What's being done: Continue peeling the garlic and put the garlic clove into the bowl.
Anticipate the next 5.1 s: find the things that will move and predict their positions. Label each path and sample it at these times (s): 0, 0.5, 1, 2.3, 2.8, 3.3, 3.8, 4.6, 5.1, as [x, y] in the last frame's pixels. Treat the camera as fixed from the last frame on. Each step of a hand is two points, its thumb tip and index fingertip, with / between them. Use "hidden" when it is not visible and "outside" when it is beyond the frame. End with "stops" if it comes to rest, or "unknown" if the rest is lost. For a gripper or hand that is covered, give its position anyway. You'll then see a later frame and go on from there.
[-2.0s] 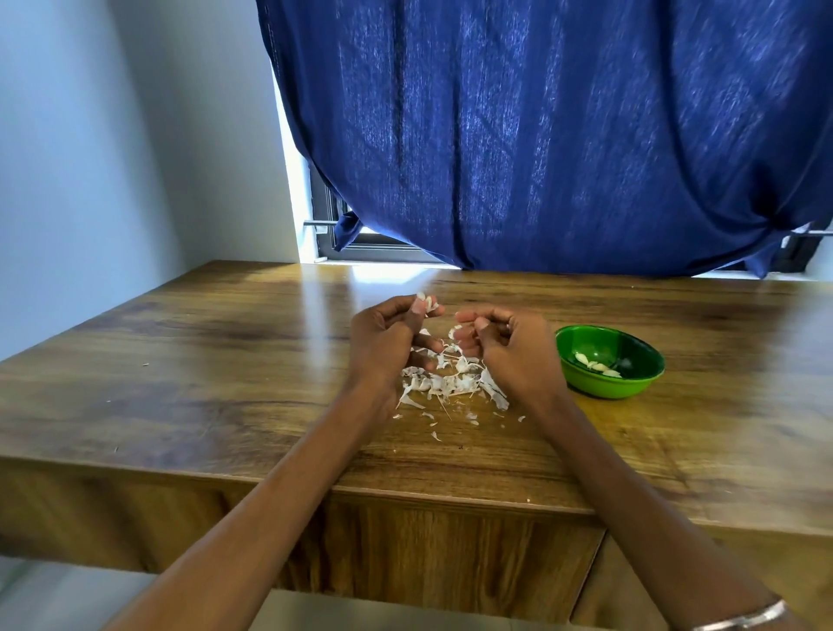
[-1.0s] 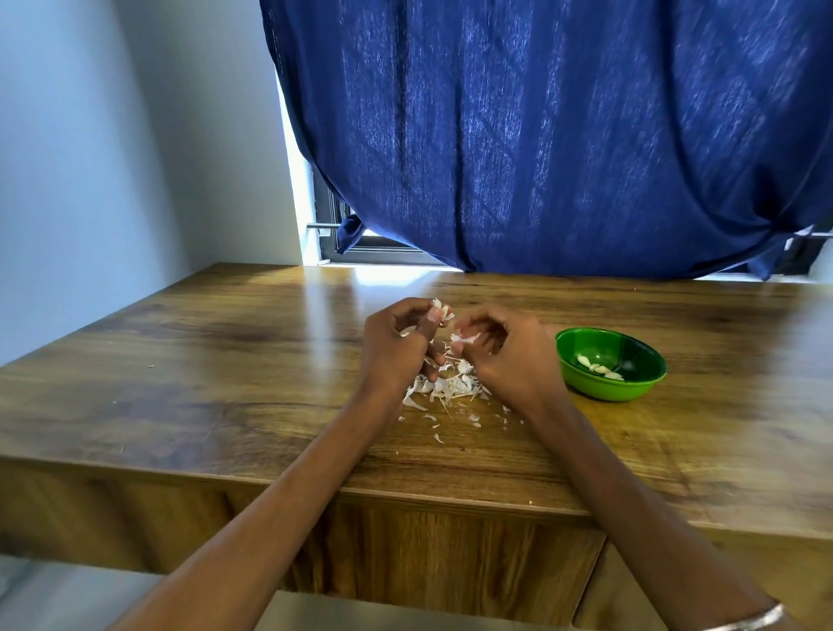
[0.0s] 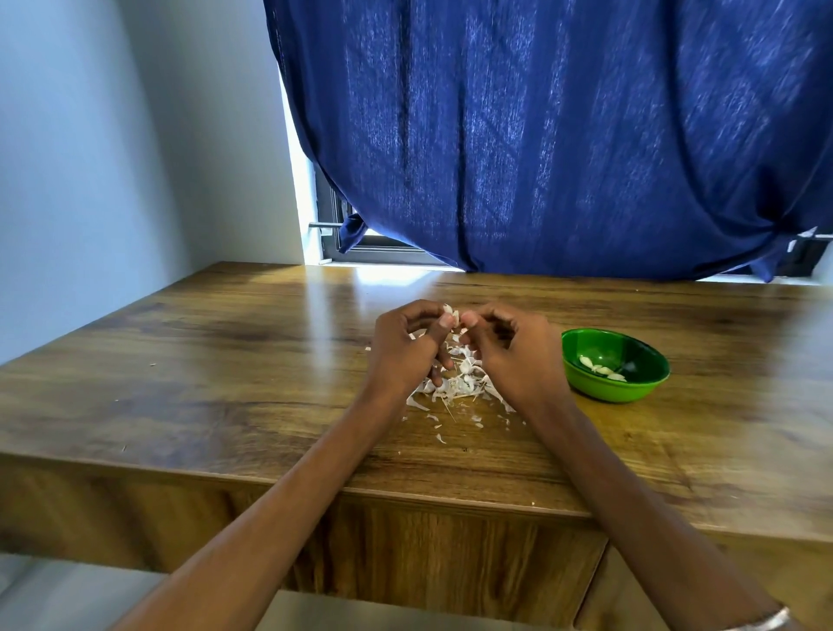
small garlic clove: [452, 315] [457, 314] [451, 313] [442, 309] [447, 310] [456, 317] [457, 315] [473, 314] [602, 339]
left hand: [446, 318]/[448, 317] [454, 317]/[454, 316] [449, 315]/[453, 318] [440, 306]/[443, 314] [442, 305]/[442, 314] [450, 314]/[450, 318] [454, 317]/[450, 324] [445, 297]/[459, 333] [438, 306]/[443, 308]
right hand: [466, 318]/[461, 319] [466, 318]/[461, 308] [461, 323]/[455, 311] [470, 319]/[460, 356] [459, 329]/[456, 340] [465, 322]/[460, 313] [470, 318]/[466, 304] [474, 316]/[473, 306] [599, 340]/[606, 336]

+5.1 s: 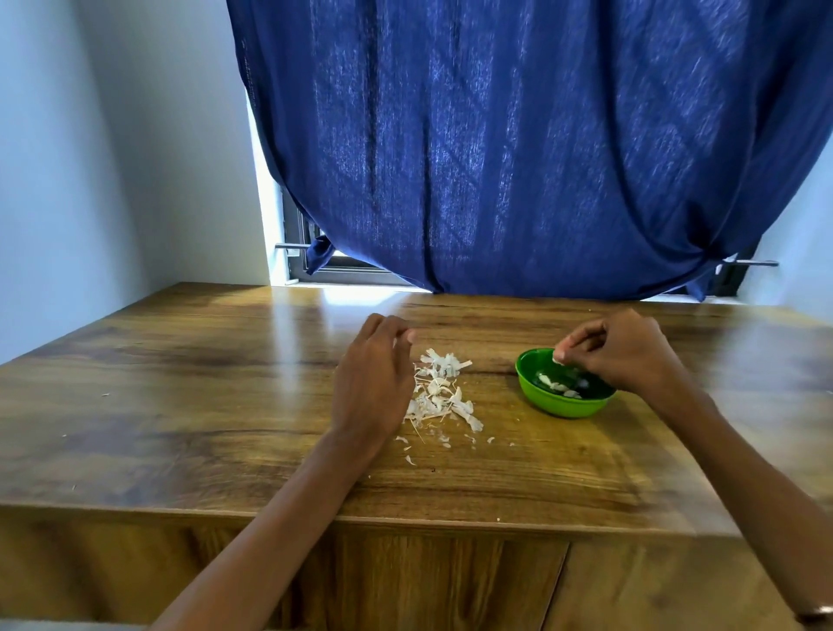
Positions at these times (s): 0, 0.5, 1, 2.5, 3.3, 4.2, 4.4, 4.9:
slender garlic clove: hidden hidden hidden [438, 339] [438, 334] [436, 325] [438, 321] [434, 312]
left hand: [406, 330]/[411, 332] [386, 346]/[398, 319] [356, 312]/[332, 297] [435, 340]/[429, 329] [430, 334]/[429, 332] [424, 323]/[428, 311] [418, 315]/[425, 300] [432, 319]/[423, 315]
right hand: [555, 360]/[560, 356] [543, 338]/[538, 338] [436, 343]/[423, 339] [439, 341]/[432, 328] [447, 346]/[438, 337] [442, 323]/[439, 326] [444, 320]/[439, 322] [438, 315]/[438, 313]

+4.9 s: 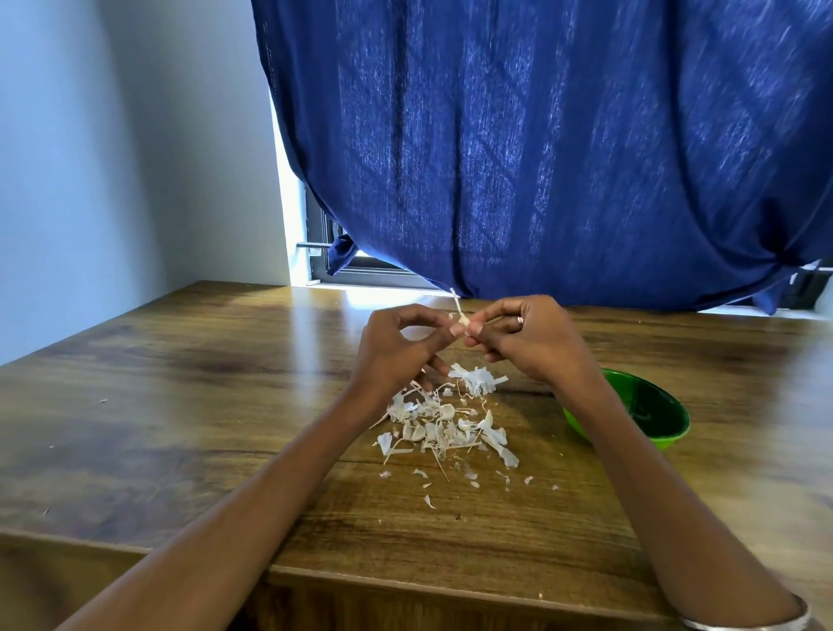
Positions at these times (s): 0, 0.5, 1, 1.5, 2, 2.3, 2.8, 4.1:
left hand: [462, 329]/[451, 325] [454, 328]/[454, 330] [450, 325]/[450, 327] [449, 323]/[451, 328] [443, 304]/[446, 318] [456, 330]/[449, 325] [448, 326]/[444, 326] [457, 323]/[450, 317]

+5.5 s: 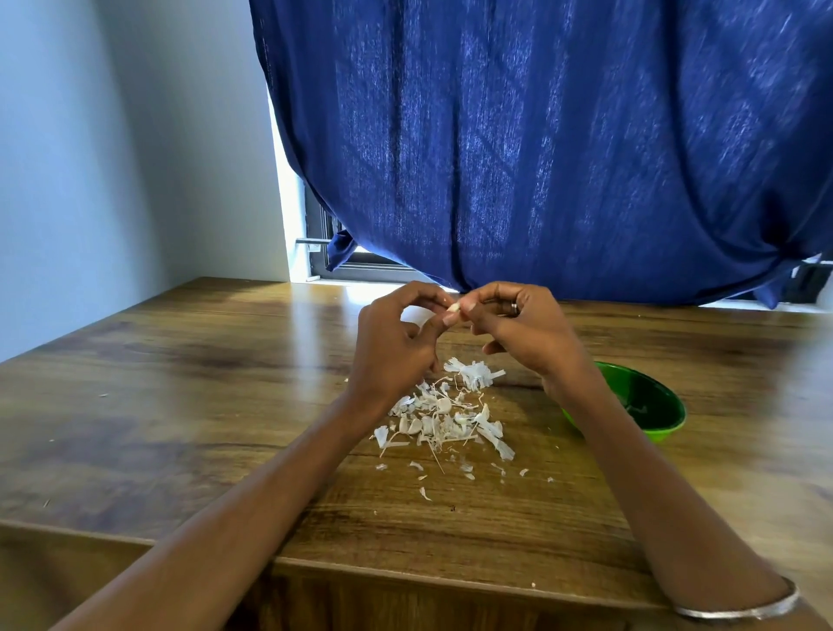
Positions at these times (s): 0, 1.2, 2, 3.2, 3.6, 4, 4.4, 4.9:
left hand: [451, 313]/[446, 305] [447, 302]/[438, 295] [448, 317]/[454, 303] [435, 298]/[433, 293] [436, 290]/[432, 286] [442, 300]/[437, 291] [443, 303]/[437, 296] [441, 310]/[442, 284]
right hand: [462, 302]/[460, 302] [451, 313]/[448, 306] [455, 318]/[450, 328] [445, 309]/[438, 305] [451, 306]/[448, 298] [456, 302]/[453, 297] [451, 306]/[443, 299] [450, 317]/[444, 308]

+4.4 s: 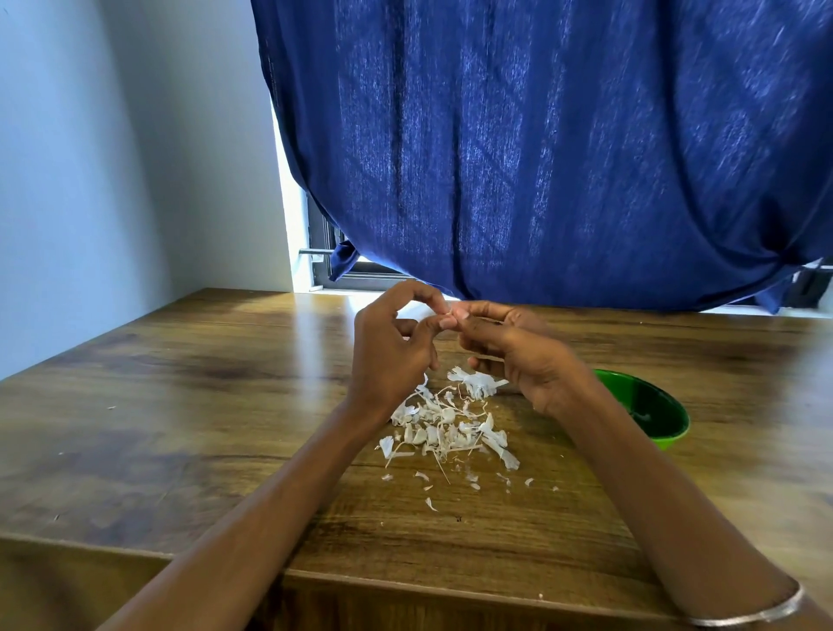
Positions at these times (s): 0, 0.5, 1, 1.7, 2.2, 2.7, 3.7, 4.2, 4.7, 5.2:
left hand: [446, 313]/[440, 307] [444, 320]/[445, 295] [423, 335]/[429, 324] [439, 321]/[432, 315] [438, 318]/[436, 321] [449, 316]/[443, 320] [433, 317]/[436, 319] [433, 317]/[442, 313] [448, 310]/[443, 300] [444, 308]/[445, 297]

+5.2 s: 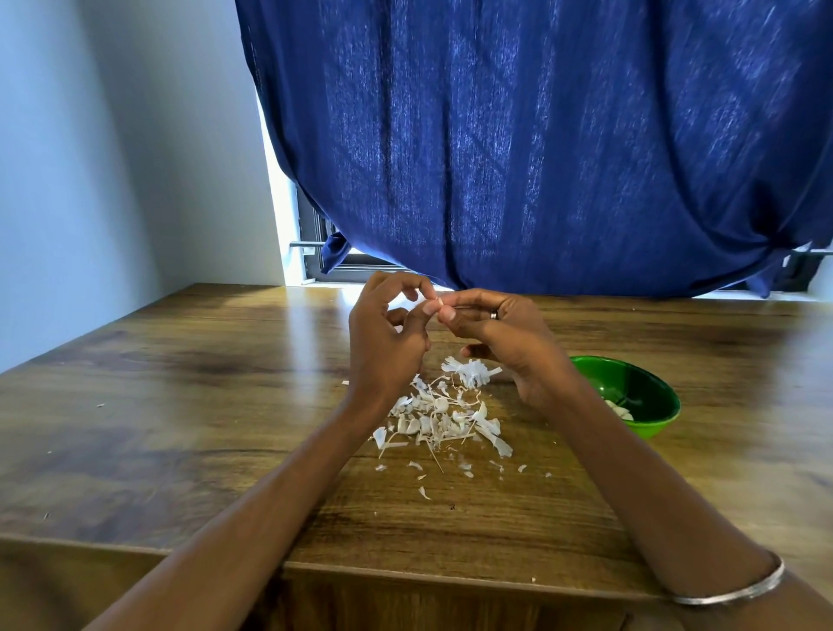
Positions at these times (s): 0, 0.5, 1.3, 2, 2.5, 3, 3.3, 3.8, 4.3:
slender garlic clove: [439, 303] [449, 300] [446, 311] [447, 311] [444, 321] [444, 313] [441, 302] [442, 299] [445, 296]
left hand: [435, 297]/[436, 286] [429, 299]/[429, 291] [444, 304]/[437, 300] [443, 310]/[439, 303] [435, 324]/[440, 316] [430, 313]/[439, 307] [421, 311]/[432, 299] [434, 299]/[421, 275] [433, 298]/[427, 282]
right hand: [438, 314]/[437, 302] [450, 302]/[443, 296] [447, 317]/[442, 302] [448, 320]/[447, 311] [444, 329]/[447, 323] [446, 321]/[445, 313] [445, 311]/[440, 301] [448, 302]/[438, 302] [454, 297]/[446, 296]

